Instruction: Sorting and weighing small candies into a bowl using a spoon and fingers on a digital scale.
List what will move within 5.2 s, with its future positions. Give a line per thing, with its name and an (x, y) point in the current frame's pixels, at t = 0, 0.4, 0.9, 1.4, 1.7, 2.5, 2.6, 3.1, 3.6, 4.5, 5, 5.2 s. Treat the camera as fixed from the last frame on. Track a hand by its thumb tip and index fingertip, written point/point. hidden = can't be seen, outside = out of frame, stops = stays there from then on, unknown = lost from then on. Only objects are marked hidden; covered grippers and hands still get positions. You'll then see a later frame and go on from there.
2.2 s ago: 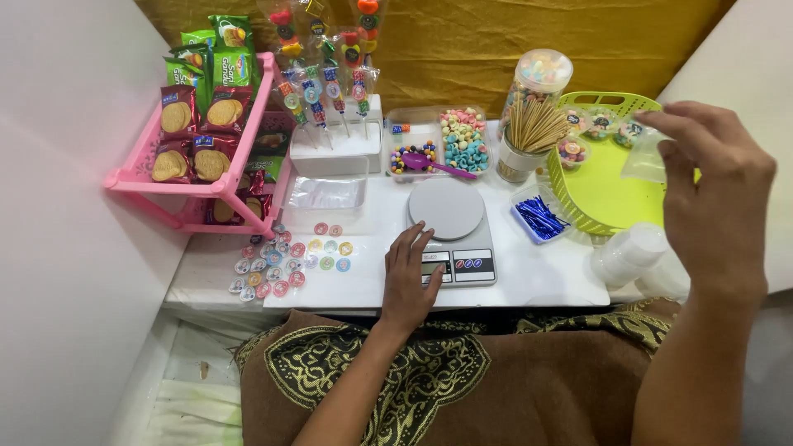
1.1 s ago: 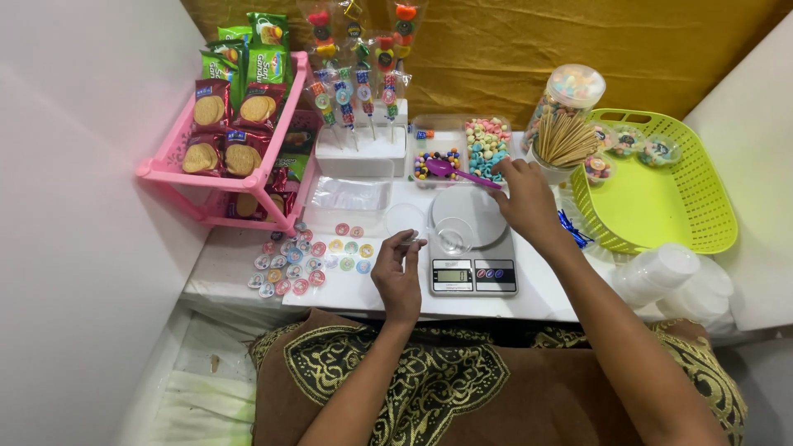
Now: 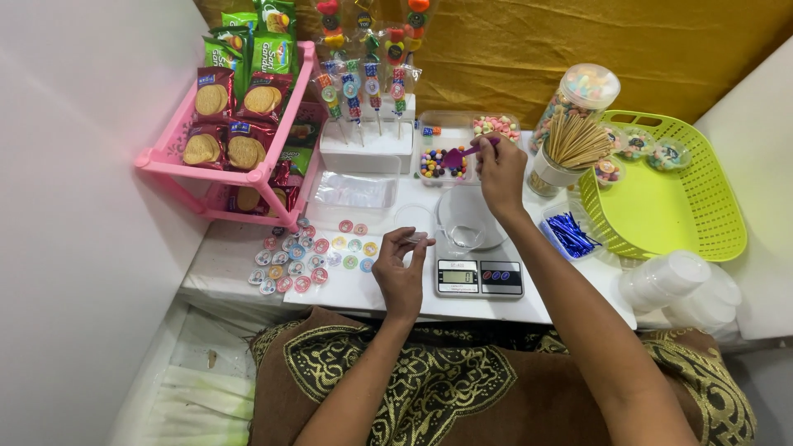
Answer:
purple plastic spoon: (465, 152) (465, 165) (474, 162) (508, 204) (493, 222) (464, 163) (466, 164) (471, 164) (505, 201) (486, 232) (499, 203) (495, 181)
right hand: (486, 140)/(472, 146) (497, 154)/(483, 157) (514, 155)/(499, 158) (557, 186)/(534, 193) (520, 200)/(504, 211) (494, 141)/(482, 151) (499, 144)/(489, 153) (514, 149)/(499, 155) (558, 179)/(535, 186) (506, 225)/(494, 227) (532, 199)/(514, 202) (521, 180)/(505, 178)

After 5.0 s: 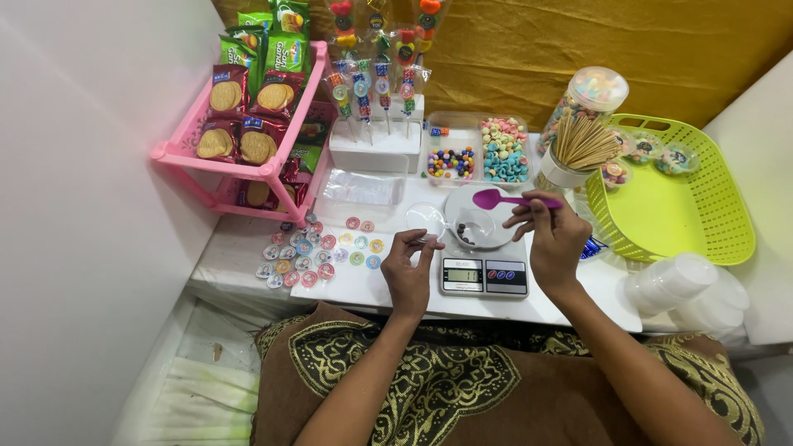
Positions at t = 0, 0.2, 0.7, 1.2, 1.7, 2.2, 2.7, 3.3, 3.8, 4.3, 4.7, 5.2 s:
purple plastic spoon: (506, 199) (502, 178) (478, 157) (480, 153) (478, 151) (470, 157) (471, 157) (472, 159) (470, 155) (454, 152) (452, 156) (457, 158)
right hand: (538, 196)/(521, 199) (527, 178)/(512, 176) (487, 148)/(480, 156) (492, 136)/(484, 150) (496, 130)/(485, 145) (497, 131)/(481, 145) (503, 125)/(485, 140) (507, 131)/(489, 144) (509, 132)/(493, 144) (477, 132)/(463, 143) (473, 133)/(461, 145) (476, 140)/(471, 155)

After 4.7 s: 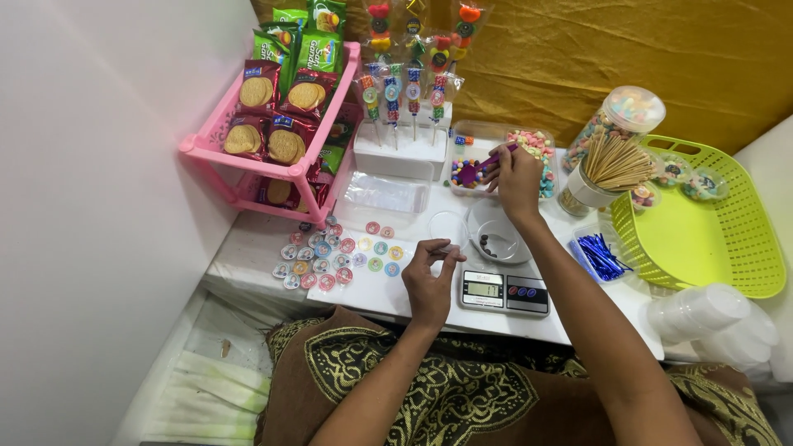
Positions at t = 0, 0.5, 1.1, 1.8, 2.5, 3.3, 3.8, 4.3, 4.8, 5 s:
purple plastic spoon: (480, 167) (485, 170) (486, 169) (498, 171) (528, 231) (541, 226) (543, 210) (521, 165) (497, 157) (500, 154)
left hand: (457, 250)/(452, 243) (457, 250)/(452, 244) (458, 249)/(453, 244) (457, 248)/(451, 241) (457, 251)/(439, 233) (466, 265)/(463, 234) (459, 266)/(458, 224) (454, 263)/(455, 227) (452, 252)/(451, 220) (452, 252)/(451, 220)
right hand: (503, 146)/(489, 157) (506, 153)/(498, 168) (514, 153)/(506, 170) (547, 159)/(533, 167) (560, 223)/(542, 228) (582, 220)/(555, 225) (595, 207)/(565, 207) (540, 155)/(527, 158) (501, 155)/(502, 157) (505, 148)/(506, 150)

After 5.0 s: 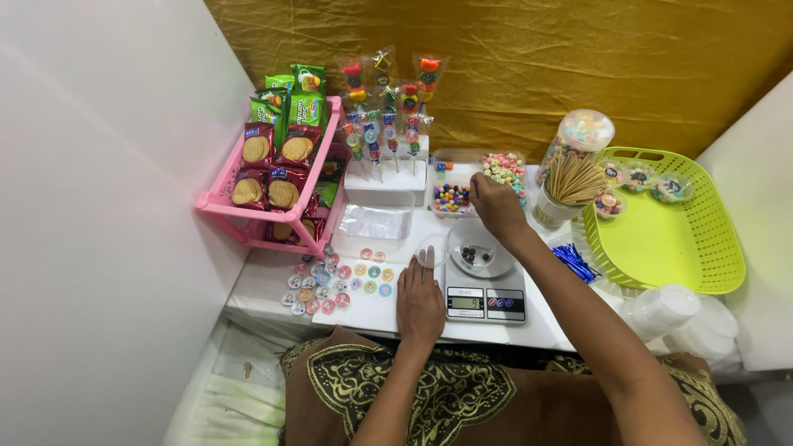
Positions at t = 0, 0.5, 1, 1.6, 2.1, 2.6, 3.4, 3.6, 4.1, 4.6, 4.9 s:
purple plastic spoon: (471, 190) (472, 189) (484, 194) (495, 202) (494, 241) (485, 179) (484, 184) (485, 187) (503, 221) (485, 186) (472, 181)
right hand: (474, 184)/(475, 186) (476, 179)/(478, 182) (499, 188)/(493, 192) (535, 196)/(522, 197) (512, 241)/(501, 239) (498, 175)/(489, 174) (503, 176)/(498, 184) (519, 181)/(508, 182) (538, 205)/(521, 212) (506, 180)/(495, 180) (487, 173)/(477, 175)

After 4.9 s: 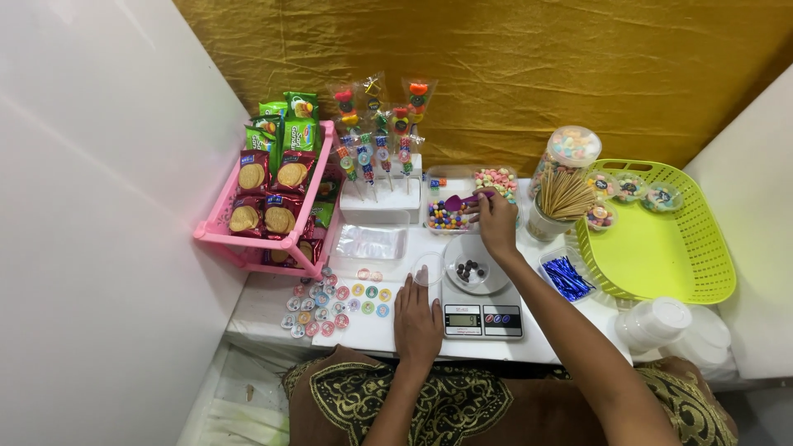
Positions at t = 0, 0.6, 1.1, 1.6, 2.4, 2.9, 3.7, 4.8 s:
right hand: (478, 193)/(469, 195) (474, 198)/(468, 207) (475, 197)/(468, 210) (478, 196)/(471, 209) (489, 196)/(483, 209) (479, 193)/(475, 207) (480, 196)/(477, 209) (497, 198)/(491, 206)

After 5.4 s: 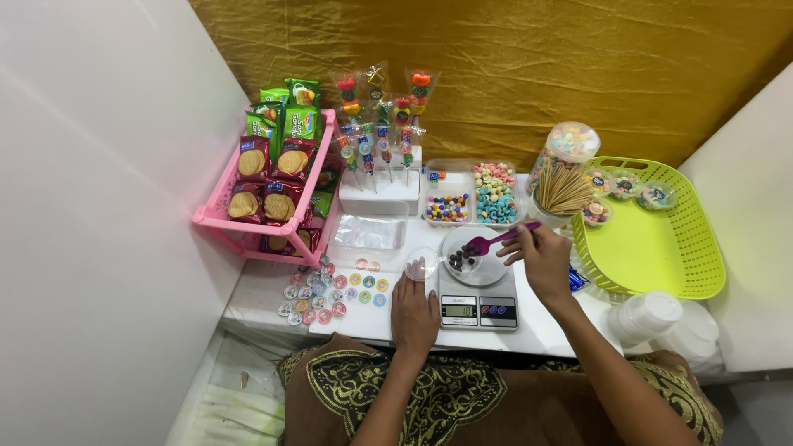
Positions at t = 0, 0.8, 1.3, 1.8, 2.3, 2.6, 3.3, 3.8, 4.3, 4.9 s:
purple plastic spoon: (493, 240) (487, 245) (482, 246) (485, 218) (462, 207) (471, 207) (487, 235) (459, 189) (453, 189) (452, 186)
right hand: (518, 226)/(508, 232) (506, 231)/(498, 238) (507, 227)/(496, 234) (517, 211)/(504, 210) (481, 194)/(471, 199) (503, 203)/(494, 205) (509, 227)/(499, 230) (475, 183)/(467, 183) (473, 177)/(464, 181) (465, 172)/(460, 179)

